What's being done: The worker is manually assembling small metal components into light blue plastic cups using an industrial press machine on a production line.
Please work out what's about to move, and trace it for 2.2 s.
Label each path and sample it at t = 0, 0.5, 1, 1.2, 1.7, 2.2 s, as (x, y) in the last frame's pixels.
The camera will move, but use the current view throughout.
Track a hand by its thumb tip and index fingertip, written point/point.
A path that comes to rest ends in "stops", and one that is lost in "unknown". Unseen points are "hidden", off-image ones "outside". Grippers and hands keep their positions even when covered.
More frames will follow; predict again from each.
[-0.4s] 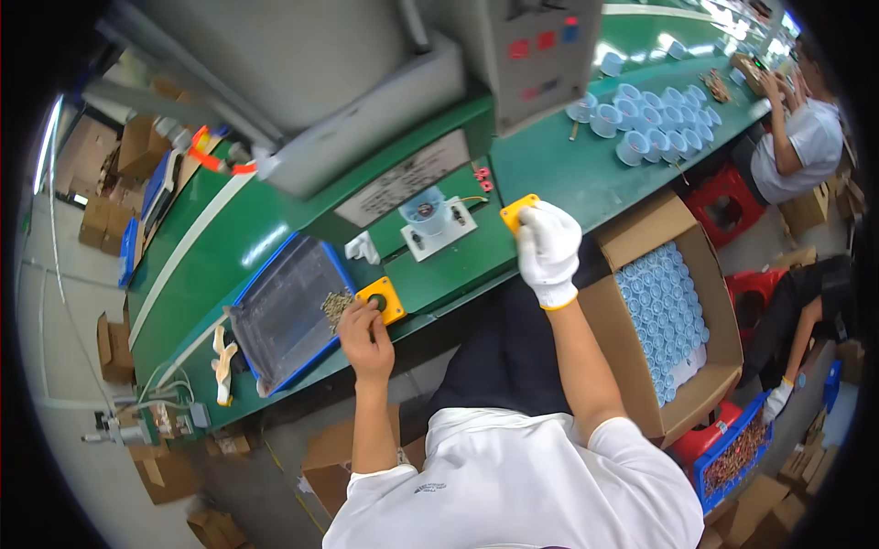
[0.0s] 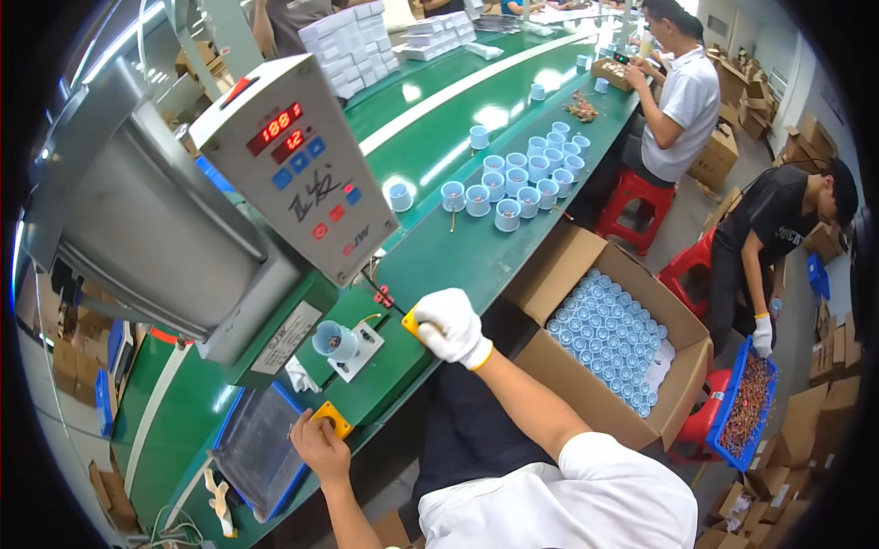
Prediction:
left hand: (324, 422)/(321, 422) (318, 388)/(315, 385) (321, 398)/(314, 395) (325, 390)/(320, 390) (328, 331)/(319, 326) (347, 328)/(325, 302)
right hand: (425, 326)/(421, 318) (424, 291)/(415, 288) (424, 307)/(414, 295) (424, 316)/(417, 299) (431, 315)/(424, 312) (432, 313)/(426, 309)

